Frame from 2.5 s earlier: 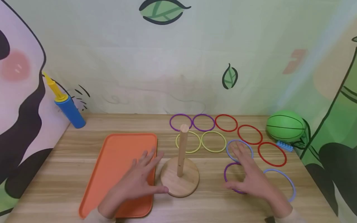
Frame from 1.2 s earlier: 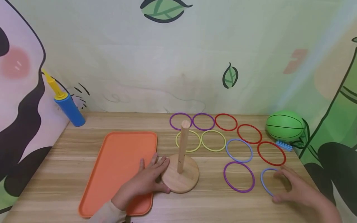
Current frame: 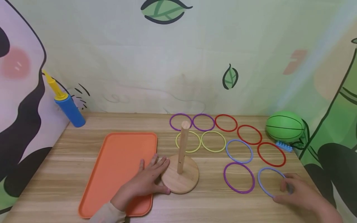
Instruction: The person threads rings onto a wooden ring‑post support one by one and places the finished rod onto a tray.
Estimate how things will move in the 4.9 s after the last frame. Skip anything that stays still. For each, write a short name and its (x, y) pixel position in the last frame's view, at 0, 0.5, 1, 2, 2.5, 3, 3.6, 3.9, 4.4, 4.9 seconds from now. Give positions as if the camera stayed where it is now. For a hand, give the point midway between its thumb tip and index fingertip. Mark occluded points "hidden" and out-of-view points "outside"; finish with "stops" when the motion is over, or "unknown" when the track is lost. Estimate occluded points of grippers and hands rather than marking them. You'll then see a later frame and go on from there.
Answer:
blue plastic ring: (274, 184) (276, 186) (275, 185) (270, 159) (258, 144) (252, 139) (241, 130) (239, 129) (227, 121) (226, 118)
right hand: (268, 186) (272, 190) (274, 193) (266, 169) (257, 156) (251, 150) (242, 142) (240, 139) (229, 132) (228, 128)

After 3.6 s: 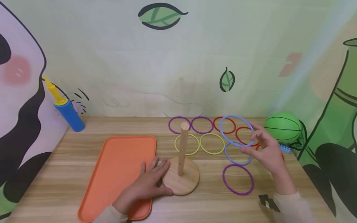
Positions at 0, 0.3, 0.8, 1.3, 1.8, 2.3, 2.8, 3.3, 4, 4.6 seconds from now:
blue plastic ring: (238, 131) (236, 130) (224, 122) (222, 119) (215, 119) (206, 119) (199, 122) (193, 127) (189, 135) (188, 140)
right hand: (240, 143) (238, 141) (226, 133) (225, 130) (220, 130) (212, 131) (206, 134) (201, 138) (197, 146) (196, 151)

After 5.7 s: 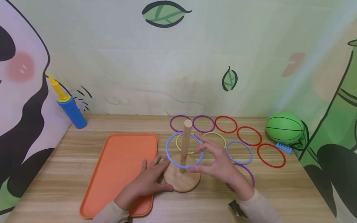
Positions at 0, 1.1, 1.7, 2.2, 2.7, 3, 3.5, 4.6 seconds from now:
blue plastic ring: (185, 150) (186, 158) (184, 163) (186, 168) (184, 173) stops
right hand: (190, 159) (189, 161) (188, 164) (188, 167) (186, 176) (182, 170) (185, 166) (223, 155)

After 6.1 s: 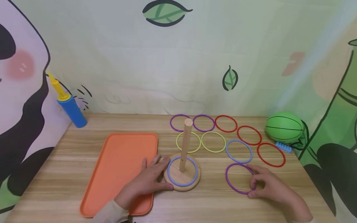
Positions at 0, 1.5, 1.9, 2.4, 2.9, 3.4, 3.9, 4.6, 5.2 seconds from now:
purple plastic ring: (241, 178) (243, 156) (242, 150) (238, 147) (234, 141) (232, 138) (232, 132) (230, 125) (228, 122)
right hand: (243, 185) (244, 164) (244, 157) (241, 154) (239, 148) (236, 146) (237, 140) (236, 135) (233, 133)

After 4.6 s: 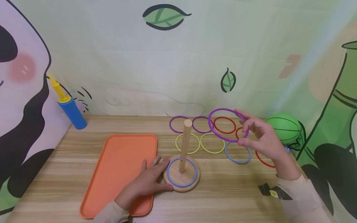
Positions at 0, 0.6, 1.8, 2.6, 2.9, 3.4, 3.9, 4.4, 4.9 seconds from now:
purple plastic ring: (228, 125) (226, 122) (217, 119) (204, 123) (200, 127) (196, 134) (192, 140) (189, 146) (187, 151)
right hand: (234, 135) (232, 134) (223, 131) (211, 134) (207, 137) (204, 143) (199, 149) (194, 154) (192, 157)

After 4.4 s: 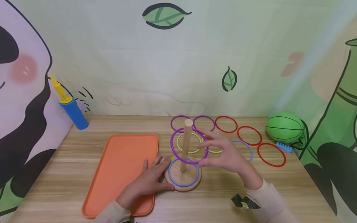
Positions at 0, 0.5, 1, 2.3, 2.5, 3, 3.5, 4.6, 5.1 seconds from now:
purple plastic ring: (190, 146) (188, 151) (186, 156) (185, 166) (185, 166) (184, 170) stops
right hand: (195, 153) (193, 157) (191, 161) (189, 168) (189, 169) (189, 171) (187, 173) (200, 156) (227, 151)

